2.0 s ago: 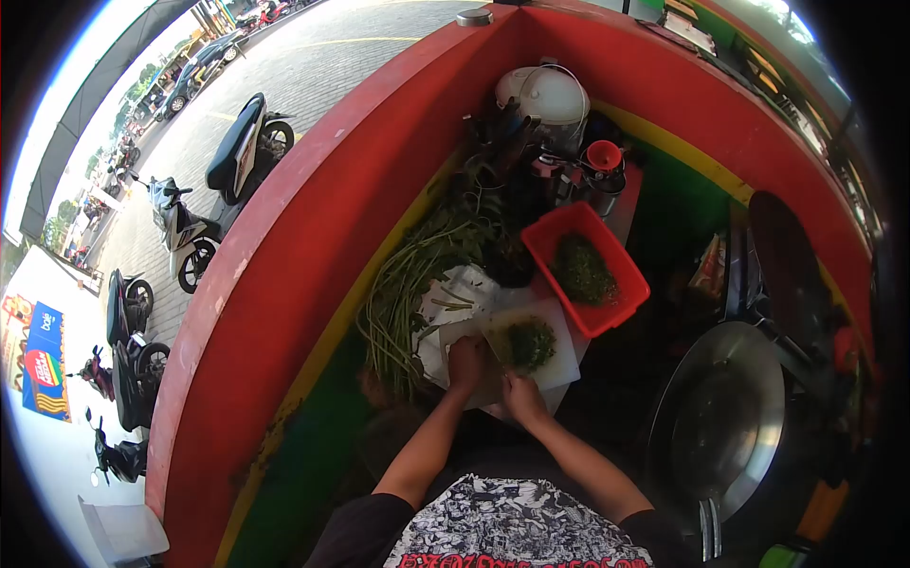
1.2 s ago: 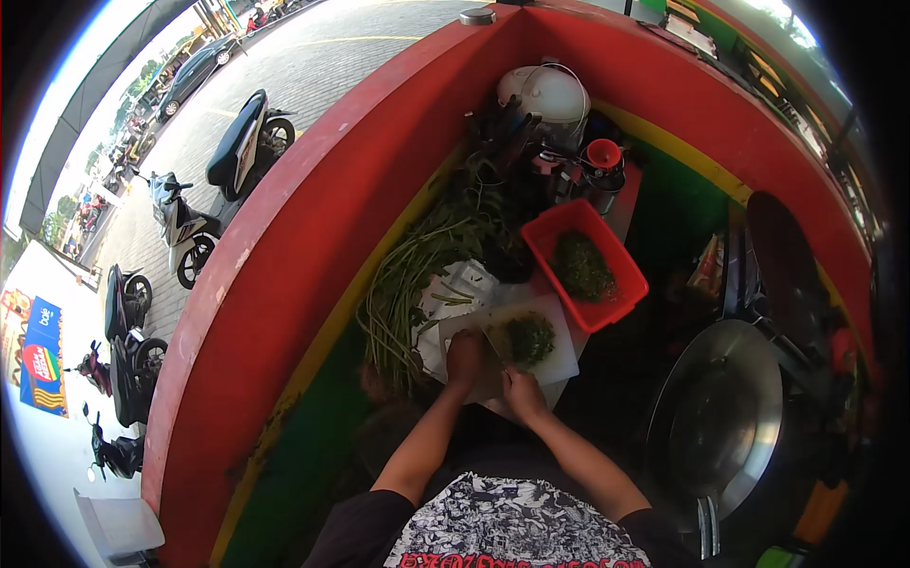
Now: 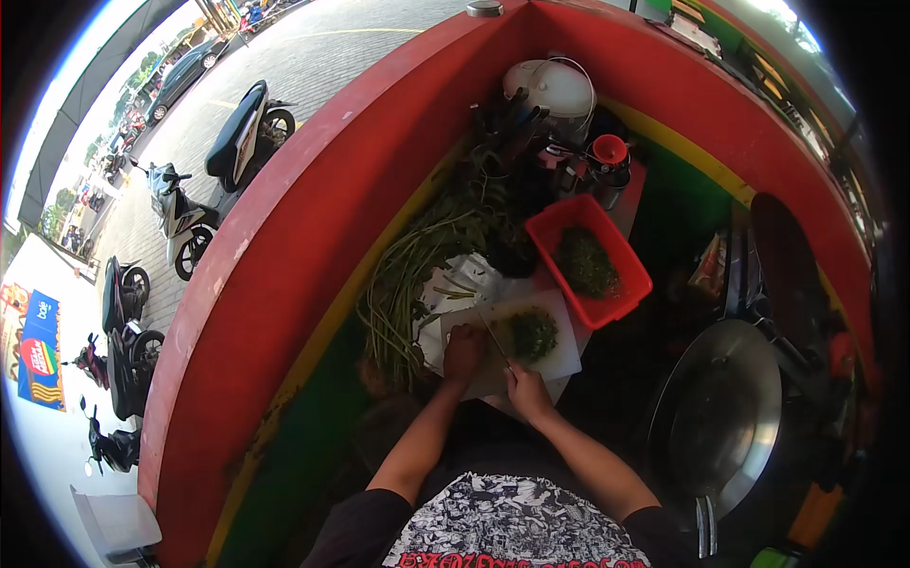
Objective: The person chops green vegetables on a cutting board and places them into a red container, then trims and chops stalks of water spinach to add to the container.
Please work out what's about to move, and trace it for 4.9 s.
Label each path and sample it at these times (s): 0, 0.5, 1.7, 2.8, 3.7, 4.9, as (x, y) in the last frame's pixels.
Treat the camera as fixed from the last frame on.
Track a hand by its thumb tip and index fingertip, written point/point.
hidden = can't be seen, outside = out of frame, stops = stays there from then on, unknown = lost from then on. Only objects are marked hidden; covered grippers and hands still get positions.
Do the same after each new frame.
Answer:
kitchen knife: (496, 342) (494, 338) (492, 347) (490, 330) (488, 340) (505, 379)
left hand: (480, 337)/(483, 329) (481, 333)/(480, 329) (479, 333)/(480, 327) (479, 332)/(478, 327) (479, 333)/(475, 330) (463, 299)/(466, 294)
right hand: (507, 367)/(508, 358) (499, 358)/(500, 349) (498, 368)/(500, 357) (497, 356)/(498, 343) (492, 355)/(494, 353) (514, 404)/(520, 390)

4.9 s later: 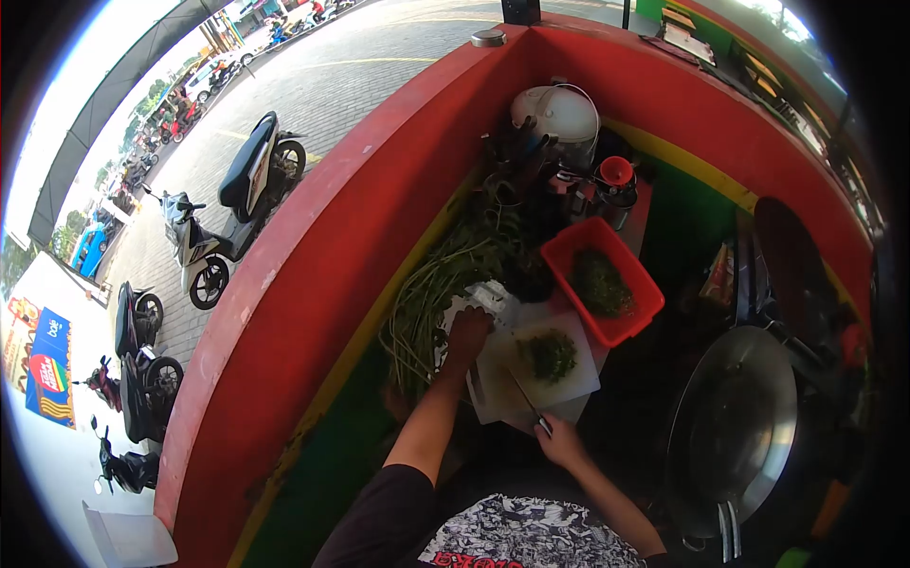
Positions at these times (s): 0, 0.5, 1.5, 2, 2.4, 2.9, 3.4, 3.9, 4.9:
kitchen knife: (528, 400) (529, 371) (519, 351) (522, 351) (518, 348) (518, 347) (516, 355) (512, 352) (506, 358)
short water spinach stalk piece: hidden (487, 357) (509, 359) (515, 360) (514, 358) (518, 358) (520, 368) (522, 377) (528, 398)
left hand: (483, 325)/(486, 320) (476, 347)/(475, 333) (511, 359)/(516, 351) (514, 357)/(519, 349) (515, 358)/(520, 347) (519, 361)/(524, 347) (514, 364)/(518, 357) (515, 367)/(523, 362) (510, 372)/(514, 363)
right hand: (537, 423)/(542, 410) (535, 404)/(543, 390) (538, 395)/(539, 379) (543, 392)/(542, 379) (541, 391)/(541, 375) (539, 391)/(538, 373) (537, 395)/(537, 376) (535, 395)/(535, 378) (531, 405)/(531, 389)

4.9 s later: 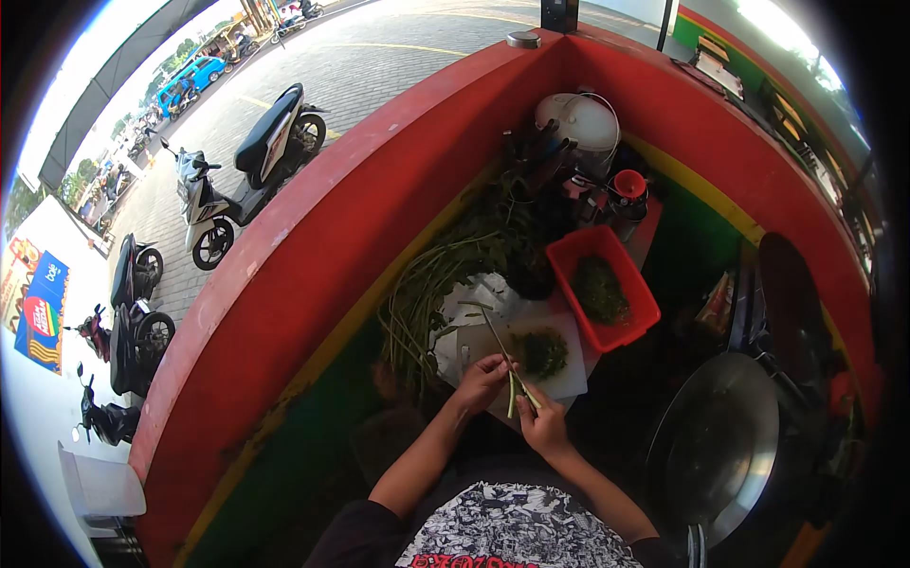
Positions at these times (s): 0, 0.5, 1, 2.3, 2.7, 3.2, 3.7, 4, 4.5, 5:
kitchen knife: (500, 345) (503, 348) (499, 347) (517, 383) (515, 375) (513, 373) (514, 373) (509, 372) (503, 376) (502, 366)
short water spinach stalk piece: (516, 388) (520, 392) (516, 393) hidden hidden (502, 350) stops
right hand: (519, 394)/(521, 379) (515, 395)/(520, 374) (508, 389)/(515, 376) (525, 410)/(529, 401) (523, 409)/(525, 389) (519, 407)/(522, 385) (519, 405)/(527, 386) (514, 402)/(521, 385) (503, 406)/(512, 391) (502, 399)/(509, 384)

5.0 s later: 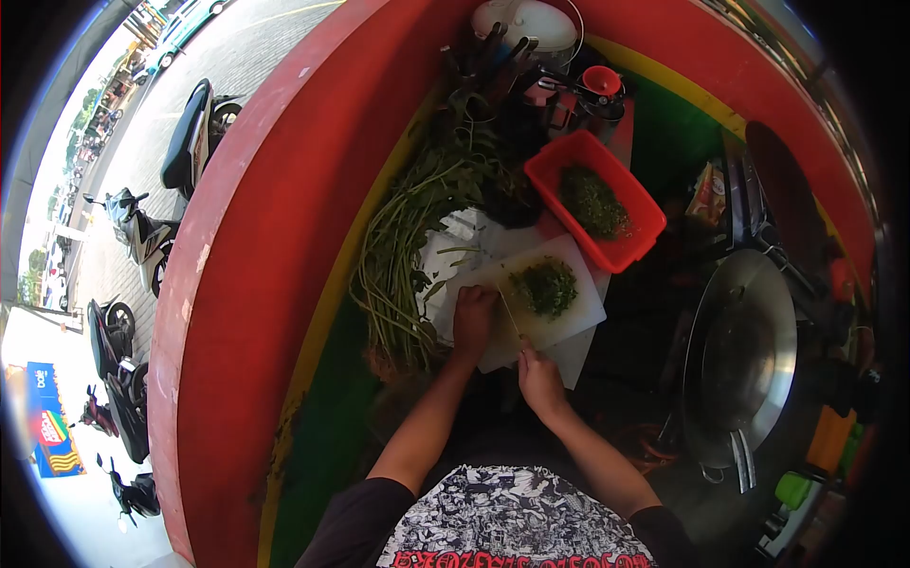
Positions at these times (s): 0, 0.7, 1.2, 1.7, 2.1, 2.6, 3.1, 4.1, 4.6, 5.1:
kitchen knife: (510, 315) (508, 311) (508, 311) (508, 309) (502, 295) (498, 298) (502, 308) (503, 315) (499, 314) (495, 305)
right hand: (521, 353)/(523, 333) (517, 344)/(520, 325) (516, 340)/(518, 320) (517, 334)/(518, 319) (508, 318)/(509, 304) (508, 325)/(510, 309) (513, 340)/(514, 322) (514, 340)/(513, 326) (509, 338)/(508, 320) (507, 327)/(506, 315)

